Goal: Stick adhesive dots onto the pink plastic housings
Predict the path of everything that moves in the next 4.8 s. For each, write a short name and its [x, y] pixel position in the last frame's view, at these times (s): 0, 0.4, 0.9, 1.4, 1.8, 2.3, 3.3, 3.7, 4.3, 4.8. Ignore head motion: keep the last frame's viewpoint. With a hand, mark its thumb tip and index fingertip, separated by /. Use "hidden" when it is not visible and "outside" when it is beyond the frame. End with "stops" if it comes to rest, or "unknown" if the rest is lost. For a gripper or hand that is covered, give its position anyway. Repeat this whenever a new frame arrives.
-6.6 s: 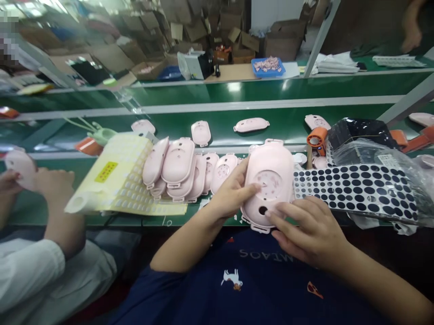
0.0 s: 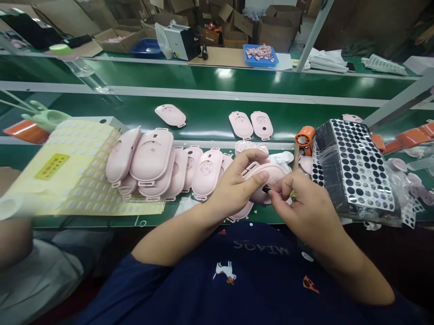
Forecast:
pink plastic housing: [266, 181] [266, 176] [281, 162] [220, 164] [224, 172] [226, 175] [243, 186] [248, 189] [254, 114] [262, 120]
pink plastic housing: [241, 125] [241, 125] [241, 125] [241, 125] [241, 125] [241, 125] [241, 125] [241, 125] [241, 125] [304, 109]
black adhesive dot: [266, 189] [267, 186] [287, 163] [209, 146] [219, 156] [227, 159] [249, 169] [252, 171] hidden hidden
round pink patterned disc: hidden hidden hidden hidden hidden [277, 181] [250, 187] [250, 192] [239, 129] [241, 125]
left hand: [268, 172]/[265, 160] [268, 174]/[264, 161] [269, 183]/[265, 147] [207, 155]/[213, 151] [215, 165]/[216, 156] [223, 168]/[223, 154] [248, 189]/[243, 161] [249, 195]/[241, 165] [261, 100]/[259, 98] [288, 119]/[282, 117]
right hand: [279, 190]/[287, 202] [276, 184]/[279, 198] [283, 165]/[286, 145] [274, 201]/[269, 195] [269, 188]/[266, 187] [276, 180]/[272, 178] [250, 193]/[248, 185] [258, 195]/[254, 195] [299, 211]/[292, 210] [295, 208]/[286, 206]

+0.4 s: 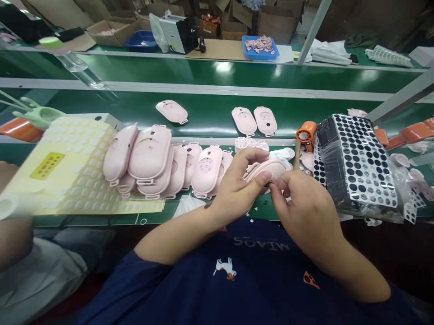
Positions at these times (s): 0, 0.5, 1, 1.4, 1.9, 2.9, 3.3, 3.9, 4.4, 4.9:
pink plastic housing: [267, 174] [283, 160] [219, 162] [224, 170] [226, 173] [244, 184] [248, 187] [255, 109] [263, 115] [263, 115]
pink plastic housing: [244, 121] [244, 121] [244, 121] [244, 121] [244, 121] [244, 121] [244, 121] [244, 121] [307, 103] [366, 114]
black adhesive dot: [269, 184] [289, 160] [208, 143] [219, 153] [227, 156] [249, 167] [252, 168] hidden hidden hidden
round pink patterned disc: hidden hidden hidden hidden [277, 178] [250, 185] [251, 189] [239, 125] [241, 121] hidden
left hand: [270, 171]/[266, 158] [271, 181]/[267, 143] [207, 152]/[212, 149] [215, 163]/[216, 153] [223, 165]/[223, 151] [249, 187]/[243, 158] [249, 193]/[241, 162] [262, 94]/[259, 93] [289, 114]/[283, 112] [281, 133]/[288, 132]
right hand: [278, 182]/[280, 196] [285, 162]/[287, 141] [275, 198]/[269, 192] [270, 185]/[267, 184] [277, 177]/[272, 175] [251, 190]/[248, 183] [259, 193]/[255, 192] [301, 208]/[293, 207] [296, 205]/[288, 203] [282, 184]/[271, 177]

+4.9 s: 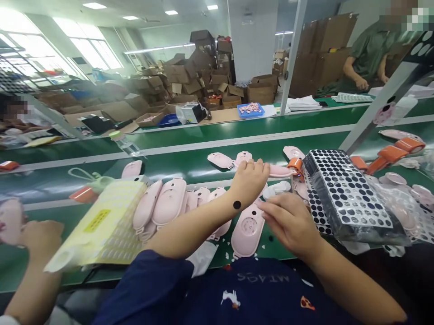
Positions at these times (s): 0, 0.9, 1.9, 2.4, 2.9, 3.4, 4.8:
pink plastic housing: [277, 171] [260, 220] [255, 212] [227, 212] [236, 212] [237, 219] [236, 163]
pink plastic housing: [220, 160] [220, 160] [220, 160] [220, 160] [220, 160] [220, 160] [251, 157]
black adhesive dot: [237, 205] [272, 213] [262, 192] [228, 193] [243, 194] [248, 199] hidden
round pink patterned disc: hidden hidden hidden [276, 219] [248, 214] [249, 218] [222, 166]
left hand: [265, 174]/[271, 171] [259, 229]/[253, 203] [246, 216]/[243, 192] [224, 214]/[224, 198] [237, 219]/[237, 199] [240, 216]/[243, 201] [254, 153]/[242, 145]
right hand: [266, 213]/[256, 209] [274, 215]/[275, 218] [278, 194]/[276, 178] [276, 224]/[273, 223] [254, 223]/[243, 223] [266, 233]/[245, 231] [290, 230]/[284, 228]

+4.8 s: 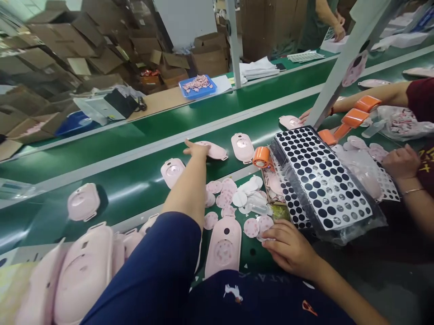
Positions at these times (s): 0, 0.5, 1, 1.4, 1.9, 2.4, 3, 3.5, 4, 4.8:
pink plastic housing: [212, 151] [159, 214] [183, 265] [191, 264] [214, 261] [220, 262] [227, 257] [233, 255] [242, 247] [211, 244]
black adhesive dot: hidden hidden hidden hidden [233, 281] [228, 272] [234, 269] [240, 275] [252, 244] [199, 224]
left hand: [213, 145]/[195, 138] [154, 207]/[154, 191] [185, 258]/[182, 213] [192, 261]/[189, 216] [221, 267]/[206, 219] [232, 281]/[216, 235] [238, 279]/[220, 235] [244, 283]/[222, 240] [241, 294]/[220, 234] [200, 263]/[205, 223]
right hand: [270, 245]/[262, 247] [323, 185]/[318, 188] [321, 185]/[325, 189] [327, 189]/[334, 194] [242, 279]/[242, 286] [230, 278]/[235, 282] [233, 277]/[243, 271] [243, 275]/[245, 281] [240, 269]/[238, 221] [270, 235]/[266, 233]

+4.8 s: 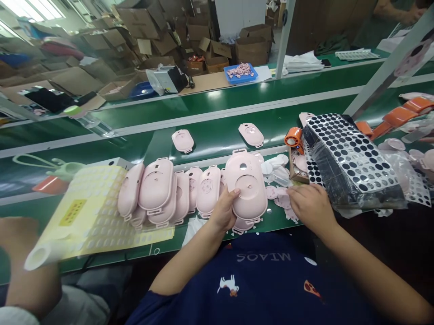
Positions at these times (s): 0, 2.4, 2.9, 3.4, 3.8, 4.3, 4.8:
pink plastic housing: [245, 185] [252, 128] stops
pink plastic housing: [182, 140] hidden [195, 89] [222, 167] [261, 176] [261, 180] [266, 182]
black adhesive dot: [243, 165] [257, 105] hidden hidden hidden hidden hidden
right hand: [291, 194]/[287, 194] [389, 186]/[374, 173] [356, 147]/[354, 151] [361, 140]/[358, 146] [272, 184]/[275, 183] [270, 186]/[274, 186] [272, 182]/[278, 182]

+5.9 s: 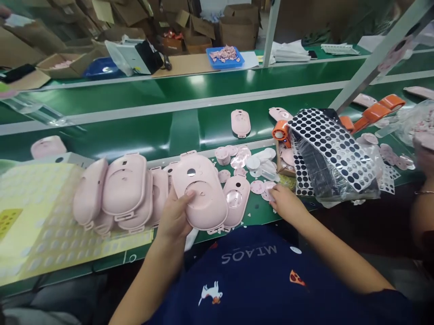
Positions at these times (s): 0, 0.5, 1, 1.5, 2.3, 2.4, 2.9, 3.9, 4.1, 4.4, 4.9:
pink plastic housing: [199, 191] [222, 189] [235, 196] [235, 195] [240, 198] [240, 198] [234, 199] [195, 139] [189, 129] [198, 128] [198, 128]
black adhesive dot: [191, 172] [217, 168] [238, 176] [238, 174] [243, 177] [243, 177] [237, 176] hidden hidden hidden hidden
round pink patterned disc: [269, 190] [269, 189] [239, 199] [239, 198] [241, 199] [240, 199] [236, 198] hidden hidden hidden hidden
left hand: [196, 187]/[189, 173] [214, 183]/[211, 167] [232, 191]/[227, 171] [235, 196]/[225, 169] [242, 200]/[232, 172] [242, 199]/[232, 172] [231, 197]/[227, 171] unknown
right hand: [272, 200]/[268, 193] [269, 194]/[267, 195] [245, 203]/[235, 198] [247, 204]/[239, 199] [245, 202]/[245, 198] [245, 202]/[244, 200] [252, 215]/[234, 208] [266, 212]/[256, 207] [282, 214]/[271, 209] [278, 210]/[271, 205] [269, 194]/[263, 192]

